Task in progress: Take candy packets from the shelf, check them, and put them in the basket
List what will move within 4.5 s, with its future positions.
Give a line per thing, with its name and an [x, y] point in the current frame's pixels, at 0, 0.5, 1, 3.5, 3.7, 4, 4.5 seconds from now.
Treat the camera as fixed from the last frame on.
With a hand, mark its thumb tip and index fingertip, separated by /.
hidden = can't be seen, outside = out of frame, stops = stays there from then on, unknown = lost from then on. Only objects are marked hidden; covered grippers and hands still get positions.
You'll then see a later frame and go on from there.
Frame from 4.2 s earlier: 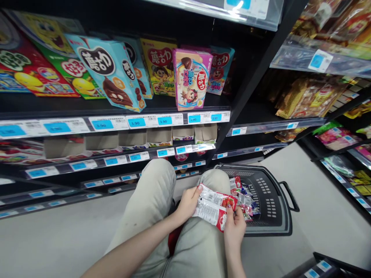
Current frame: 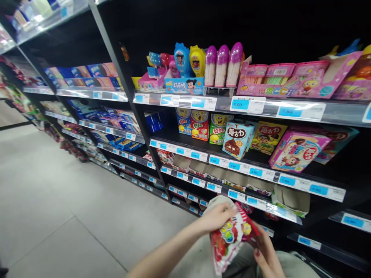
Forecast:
red and white candy packet: [232, 236] [249, 234] [259, 239] [253, 234] [256, 232] [254, 227] [256, 231]
left hand: [233, 208]/[234, 219] [252, 218]/[273, 242] [253, 227]/[253, 213] [247, 221]/[247, 219] [250, 229]/[249, 219] [247, 225]/[247, 214] [246, 222]/[248, 221]
right hand: [259, 242]/[253, 216] [263, 232]/[260, 233] [273, 238]/[270, 232] [265, 245]/[262, 229] unknown

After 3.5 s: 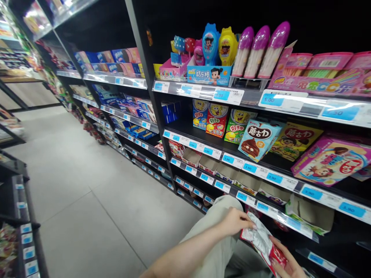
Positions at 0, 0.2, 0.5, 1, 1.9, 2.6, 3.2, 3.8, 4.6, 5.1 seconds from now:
red and white candy packet: [262, 242] [266, 241] [264, 235] [266, 240] [268, 248] [267, 244] [262, 241] [262, 238] [261, 241] [261, 238]
left hand: [257, 228]/[256, 225] [260, 236]/[259, 225] [257, 232]/[257, 220] [255, 228]/[257, 227] [253, 226]/[251, 231] [256, 226]/[249, 229] [255, 225]/[249, 226] [254, 224]/[246, 222] [254, 225]/[247, 217] [252, 218]/[253, 218]

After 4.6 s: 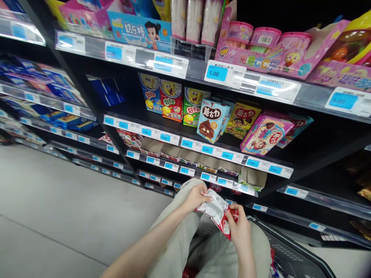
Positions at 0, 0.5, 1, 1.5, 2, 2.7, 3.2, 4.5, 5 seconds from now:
red and white candy packet: [218, 209] [218, 207] [217, 208] [218, 206] [217, 203] [218, 200] [218, 203] [221, 210] [225, 214]
left hand: [213, 199]/[208, 193] [211, 193]/[212, 193] [208, 189]/[210, 191] [208, 188]/[209, 190] [208, 187]/[210, 188] stops
right hand: [228, 210]/[229, 211] [229, 209]/[236, 201] [230, 206]/[237, 195] [231, 218]/[237, 198] [231, 216]/[240, 196] [232, 209]/[238, 198] [235, 209]/[240, 200] [237, 208]/[236, 213] [240, 211]/[238, 210]

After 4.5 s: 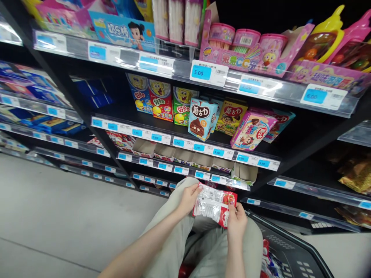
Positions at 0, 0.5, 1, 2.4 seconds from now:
right hand: [230, 202]/[229, 208] [233, 205]/[231, 205] [213, 212]/[210, 216] [235, 206]/[227, 211]

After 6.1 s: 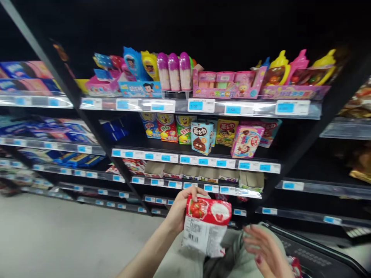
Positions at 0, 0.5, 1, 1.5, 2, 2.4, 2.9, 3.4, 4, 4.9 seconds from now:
red and white candy packet: [206, 225] [261, 249] [273, 271] outside outside [261, 277] outside outside outside outside
left hand: [198, 201]/[193, 202] [230, 225]/[244, 222] outside outside outside/[249, 251] outside/[256, 262] [254, 268]/[258, 268] [253, 258]/[252, 263] [254, 262]/[254, 266] [248, 250]/[246, 255]

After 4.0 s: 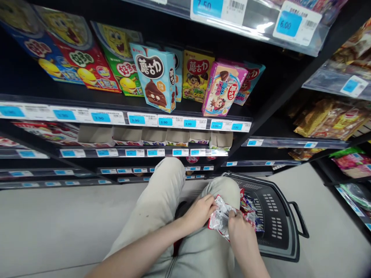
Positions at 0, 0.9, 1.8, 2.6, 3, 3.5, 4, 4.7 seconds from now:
red and white candy packet: [224, 217] [222, 216] [220, 218] [224, 217] [217, 208] [219, 207] [220, 209] [220, 212]
left hand: [217, 207]/[217, 210] [212, 200]/[211, 204] [211, 200]/[209, 202] [214, 202]/[213, 204] [206, 190]/[205, 194] [205, 189]/[205, 194] [205, 191]/[205, 195] [204, 194]/[204, 199]
right hand: [238, 220]/[231, 219] [234, 223]/[229, 216] [231, 217]/[234, 225] [236, 222]/[237, 214] [236, 221]/[235, 211] [232, 224]/[233, 211] [236, 222]/[237, 214] [239, 220]/[239, 219]

